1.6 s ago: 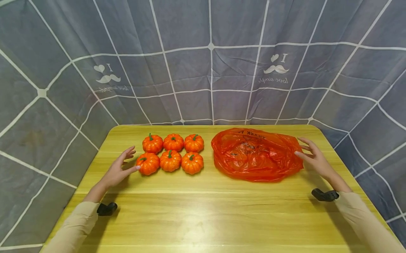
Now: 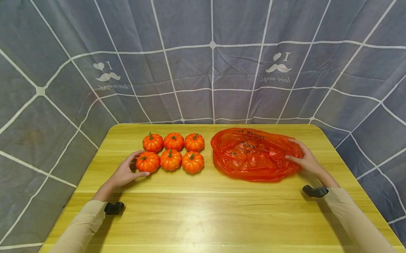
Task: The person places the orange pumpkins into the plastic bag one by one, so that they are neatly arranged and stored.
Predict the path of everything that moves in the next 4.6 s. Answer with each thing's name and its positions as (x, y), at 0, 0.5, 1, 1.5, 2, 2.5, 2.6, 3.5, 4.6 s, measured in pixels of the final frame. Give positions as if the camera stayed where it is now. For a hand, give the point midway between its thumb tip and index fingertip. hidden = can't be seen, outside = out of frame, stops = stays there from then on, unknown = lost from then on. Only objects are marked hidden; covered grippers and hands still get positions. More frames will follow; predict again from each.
small orange pumpkin: (148, 162) (148, 163) (147, 162) (146, 162) (147, 162) (152, 161) (154, 160) (181, 154) (222, 145)
left hand: (144, 162) (145, 162) (143, 162) (141, 161) (143, 161) (148, 160) (150, 159) (179, 154) (221, 145)

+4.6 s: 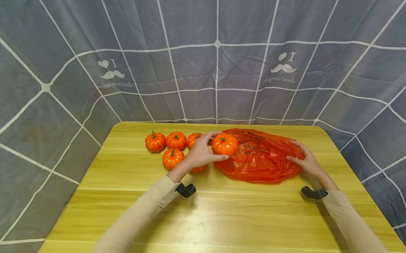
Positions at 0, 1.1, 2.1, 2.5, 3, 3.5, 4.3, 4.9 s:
small orange pumpkin: (225, 145) (258, 145) (269, 146) (270, 146) stops
left hand: (223, 145) (258, 144) (268, 144) (269, 146) (270, 147) (271, 146) (269, 146) (269, 142)

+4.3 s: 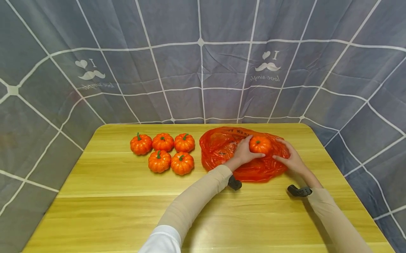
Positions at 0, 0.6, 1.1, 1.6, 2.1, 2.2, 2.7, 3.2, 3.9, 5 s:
left hand: (257, 144) (256, 140) (251, 136) (232, 133) (210, 132) (206, 132) (184, 133) (163, 135) (139, 135) (135, 140)

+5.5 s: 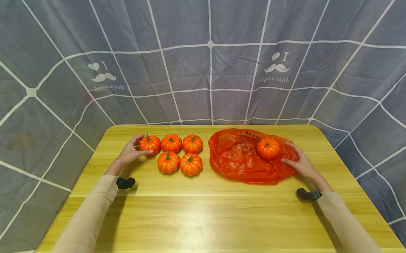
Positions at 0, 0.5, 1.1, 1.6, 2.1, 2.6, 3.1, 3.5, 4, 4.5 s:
small orange pumpkin: (150, 145) (149, 146) (149, 147) (148, 148) (147, 147) (150, 146) (160, 145) (171, 145) (184, 143) (201, 139)
left hand: (145, 143) (147, 144) (146, 145) (144, 145) (143, 145) (147, 144) (157, 143) (168, 143) (181, 142) (199, 139)

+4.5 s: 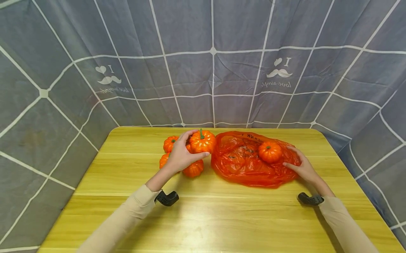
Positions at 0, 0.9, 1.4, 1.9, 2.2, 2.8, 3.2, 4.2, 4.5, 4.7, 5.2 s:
small orange pumpkin: (202, 143) (235, 145) (245, 146) (250, 145) stops
left hand: (201, 142) (236, 144) (245, 144) (249, 143) (249, 144) (247, 146) stops

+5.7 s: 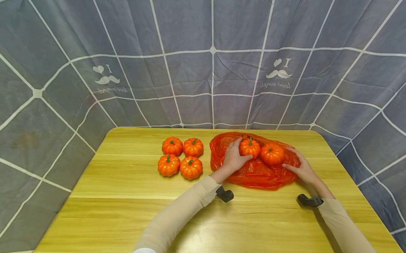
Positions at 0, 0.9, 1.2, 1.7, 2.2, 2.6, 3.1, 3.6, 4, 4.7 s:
left hand: (245, 146) (229, 140) (215, 139) (197, 139) (181, 142) (166, 145) (158, 154) (161, 160) (164, 162) (165, 164)

